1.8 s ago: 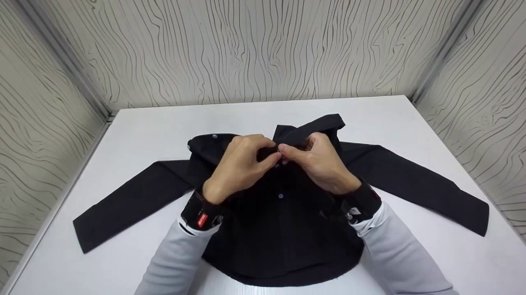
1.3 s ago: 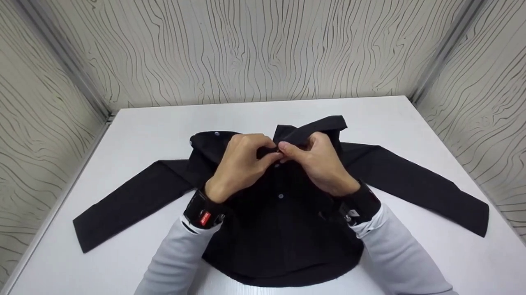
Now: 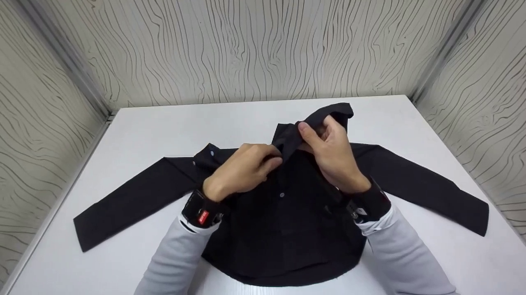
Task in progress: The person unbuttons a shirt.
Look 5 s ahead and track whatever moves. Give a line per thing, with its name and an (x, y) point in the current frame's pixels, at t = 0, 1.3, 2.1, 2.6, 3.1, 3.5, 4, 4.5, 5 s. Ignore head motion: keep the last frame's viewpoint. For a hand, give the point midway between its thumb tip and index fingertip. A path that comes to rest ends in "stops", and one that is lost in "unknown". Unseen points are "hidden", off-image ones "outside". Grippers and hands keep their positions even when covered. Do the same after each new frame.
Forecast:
left hand: (285, 166) (284, 148) (285, 150) (288, 157) (288, 160) (289, 163) (289, 163) (253, 154) (281, 166)
right hand: (307, 134) (295, 142) (293, 144) (291, 147) (288, 151) (287, 150) (292, 146) (315, 127) (315, 126)

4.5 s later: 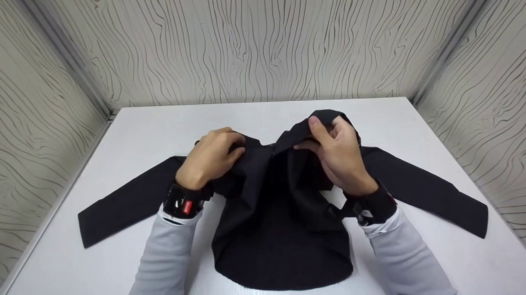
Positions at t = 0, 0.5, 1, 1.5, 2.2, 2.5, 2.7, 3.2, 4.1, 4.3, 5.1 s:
left hand: (254, 154) (282, 167) (277, 148) (286, 155) (290, 156) (291, 161) (291, 162) (280, 157) (237, 179) (250, 228) (214, 144)
right hand: (316, 129) (316, 128) (308, 133) (293, 148) (294, 149) (290, 152) (290, 153) (298, 146) (338, 175) (343, 232) (346, 152)

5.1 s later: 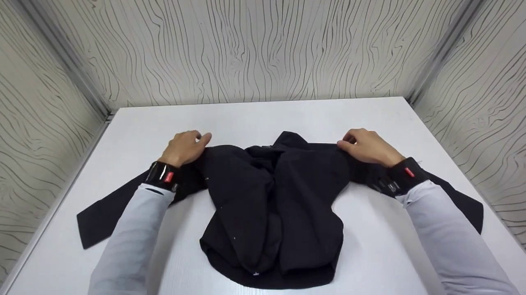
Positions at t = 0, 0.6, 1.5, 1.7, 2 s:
left hand: (213, 144) (210, 157) (206, 117) (211, 115) unknown
right hand: (344, 151) (339, 167) (339, 158) (332, 170) unknown

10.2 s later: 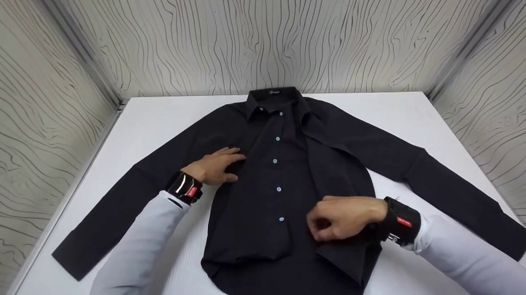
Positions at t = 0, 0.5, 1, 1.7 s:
right hand: (324, 246) (284, 266) (304, 221) unknown

